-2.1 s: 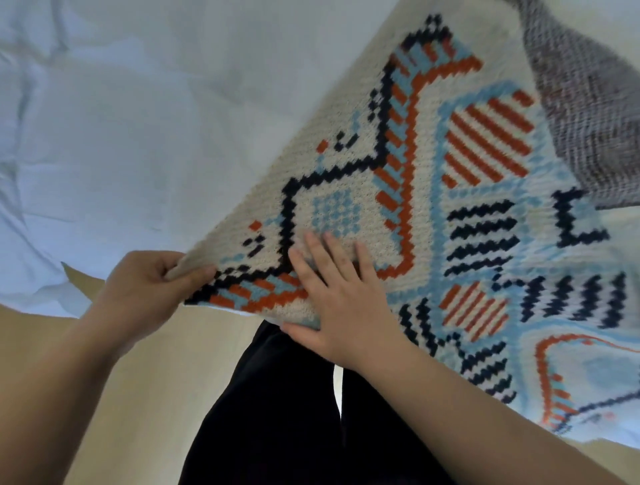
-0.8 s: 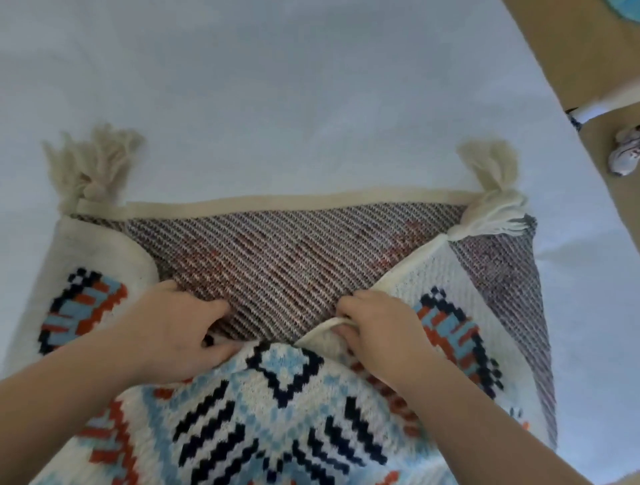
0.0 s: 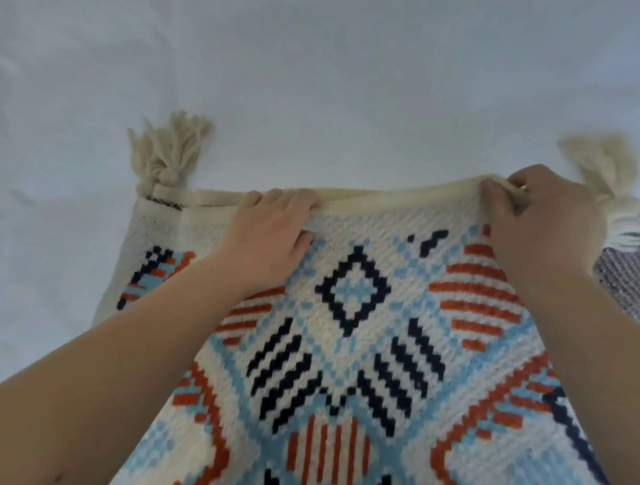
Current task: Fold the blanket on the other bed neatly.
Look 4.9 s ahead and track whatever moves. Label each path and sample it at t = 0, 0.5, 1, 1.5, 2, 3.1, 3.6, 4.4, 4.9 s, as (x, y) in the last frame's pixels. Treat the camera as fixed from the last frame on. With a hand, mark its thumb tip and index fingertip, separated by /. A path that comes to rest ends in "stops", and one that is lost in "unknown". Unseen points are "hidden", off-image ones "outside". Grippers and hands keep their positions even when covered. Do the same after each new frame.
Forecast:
patterned knit blanket with tassels: (340, 385) (343, 359) (340, 345) (336, 348) (329, 352) (401, 330) (458, 290) (450, 318) (438, 317)
left hand: (314, 227)/(317, 200) (308, 208)/(278, 195) (263, 198)/(230, 203) (198, 216)/(182, 206) (158, 195)/(146, 197) (582, 263)/(574, 210) (610, 224)/(589, 166) (605, 244)/(608, 191) (618, 230)/(637, 185)
right hand: (495, 174)/(510, 193) (491, 155)/(497, 163) (361, 179)/(369, 166) (242, 216)/(253, 189) (248, 193)/(265, 191) (606, 246)/(588, 258) (562, 229)/(556, 215) (623, 217)/(626, 226) outside

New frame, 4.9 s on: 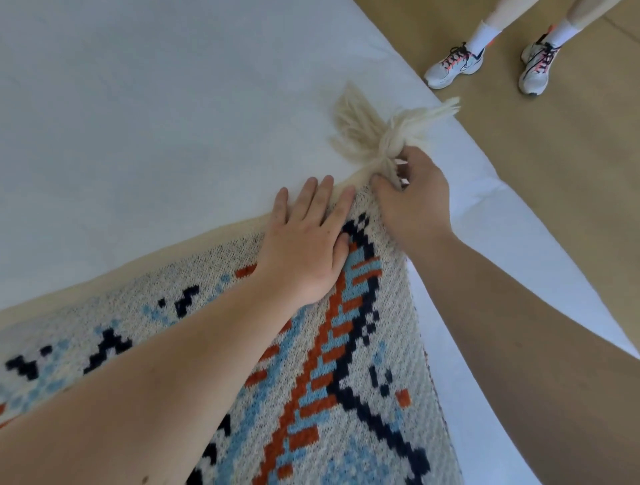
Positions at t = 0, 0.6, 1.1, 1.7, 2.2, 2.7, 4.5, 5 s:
patterned knit blanket with tassels: (180, 410) (162, 431) (184, 460) (211, 478) outside outside outside outside
left hand: (347, 228)/(347, 179) (390, 334)/(381, 277) (410, 479)/(402, 402) outside/(441, 408) outside outside outside outside
right hand: (379, 173)/(382, 151) (404, 283)/(402, 290) (433, 449)/(440, 449) outside outside outside outside outside

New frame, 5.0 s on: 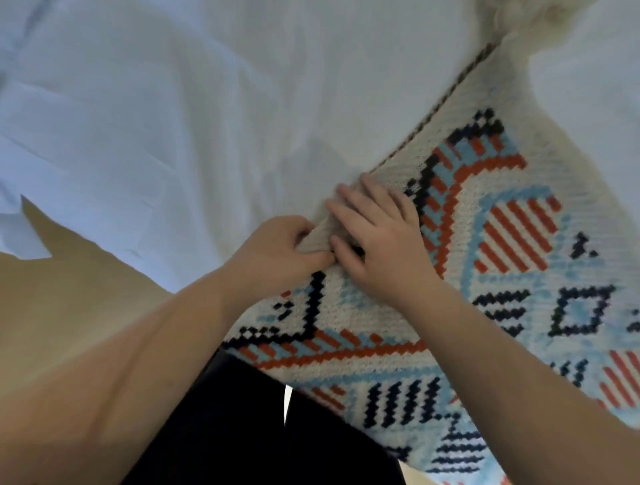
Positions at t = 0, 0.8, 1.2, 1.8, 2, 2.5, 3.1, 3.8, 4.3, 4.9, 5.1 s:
patterned knit blanket with tassels: (470, 325) (563, 376) outside (637, 459) (618, 443) outside (632, 439) (637, 463) (593, 458) (595, 484) (584, 476)
left hand: (337, 253)/(324, 251) (449, 400)/(458, 389) outside outside outside outside outside outside outside outside/(484, 477) (431, 476)/(469, 464)
right hand: (333, 235)/(331, 206) (504, 273)/(481, 261) outside outside outside outside outside outside outside outside outside

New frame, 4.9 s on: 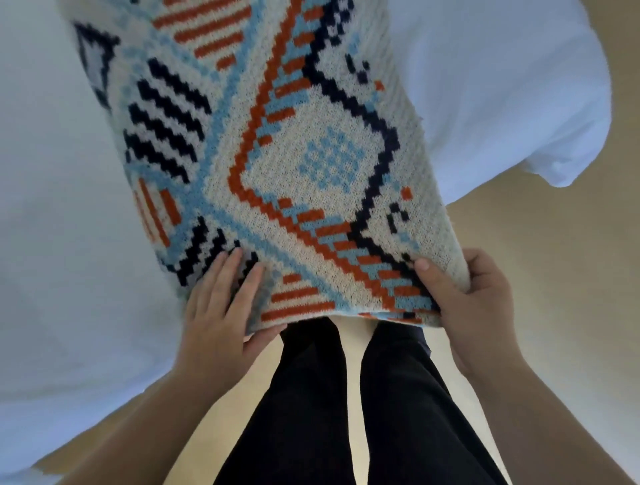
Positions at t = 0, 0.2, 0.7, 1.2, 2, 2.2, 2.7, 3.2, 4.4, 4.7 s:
patterned knit blanket with tassels: (265, 135) (265, 142) (273, 169) (267, 149) (185, 8) (215, 28) (233, 46) (228, 24) (225, 41) (212, 20)
left hand: (278, 314)/(254, 261) (239, 317)/(231, 273) (216, 335)/(185, 297) (196, 378)/(190, 345) outside (187, 22)/outside (214, 59)/(191, 19) outside (207, 137)/(179, 92) (143, 80)/(85, 69)
right hand: (422, 266)/(436, 264) (402, 270)/(415, 274) (403, 273)/(416, 275) (404, 284)/(400, 276) outside outside outside outside (270, 100)/(270, 41) outside

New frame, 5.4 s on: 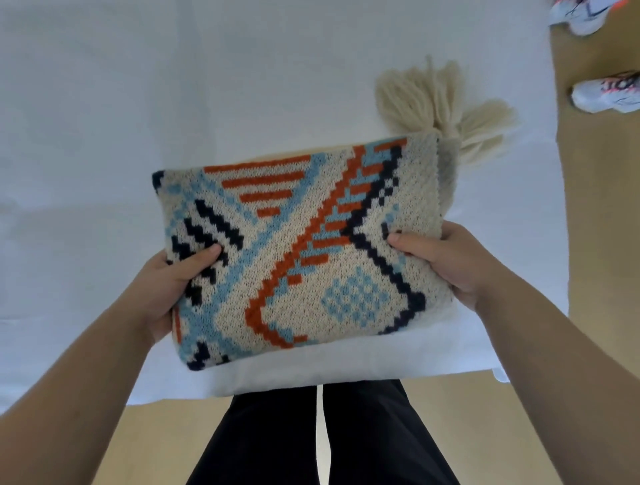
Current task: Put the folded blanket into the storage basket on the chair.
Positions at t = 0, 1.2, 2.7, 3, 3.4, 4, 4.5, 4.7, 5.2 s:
patterned knit blanket with tassels: (310, 250) outside outside outside outside outside outside outside outside
left hand: (226, 260)/(223, 249) outside outside outside outside outside outside outside outside
right hand: (389, 243)/(389, 231) outside outside outside outside outside outside outside outside

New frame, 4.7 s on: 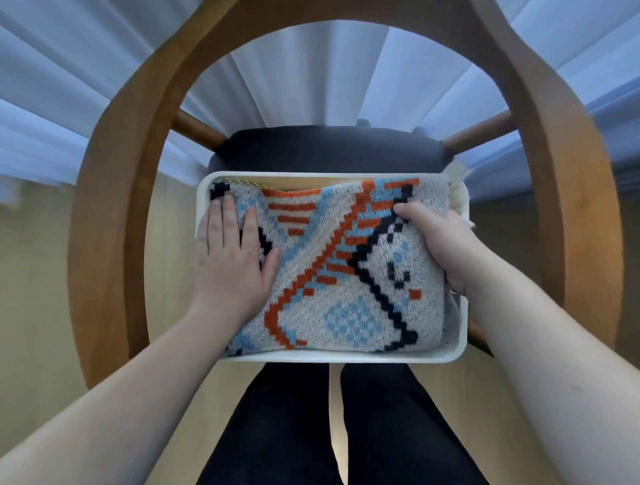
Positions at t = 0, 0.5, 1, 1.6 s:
left hand: (274, 244)/(245, 205) (267, 236)/(230, 196) (301, 264)/(278, 215) (298, 256)/(275, 207)
right hand: (394, 207)/(388, 212) (398, 195)/(429, 185) (330, 263)/(369, 208) (346, 258)/(379, 205)

